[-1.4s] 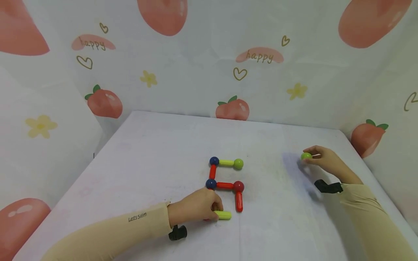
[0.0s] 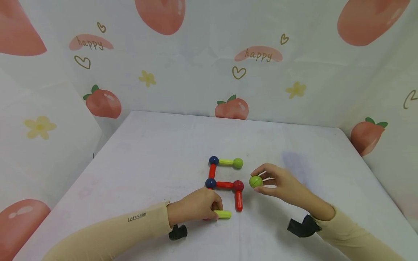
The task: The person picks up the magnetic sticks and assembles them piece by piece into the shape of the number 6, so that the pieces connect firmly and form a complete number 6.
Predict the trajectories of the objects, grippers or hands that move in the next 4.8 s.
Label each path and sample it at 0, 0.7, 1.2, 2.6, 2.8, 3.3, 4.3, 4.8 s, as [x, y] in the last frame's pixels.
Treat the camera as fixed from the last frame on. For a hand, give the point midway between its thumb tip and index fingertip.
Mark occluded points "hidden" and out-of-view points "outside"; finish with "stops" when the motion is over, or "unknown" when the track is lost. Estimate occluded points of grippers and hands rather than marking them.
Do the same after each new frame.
green magnetic ball: [255, 182] [243, 215] [241, 218] [238, 216] stops
right hand: [253, 185] [240, 218] [238, 221] [242, 203] [241, 201] [238, 201] stops

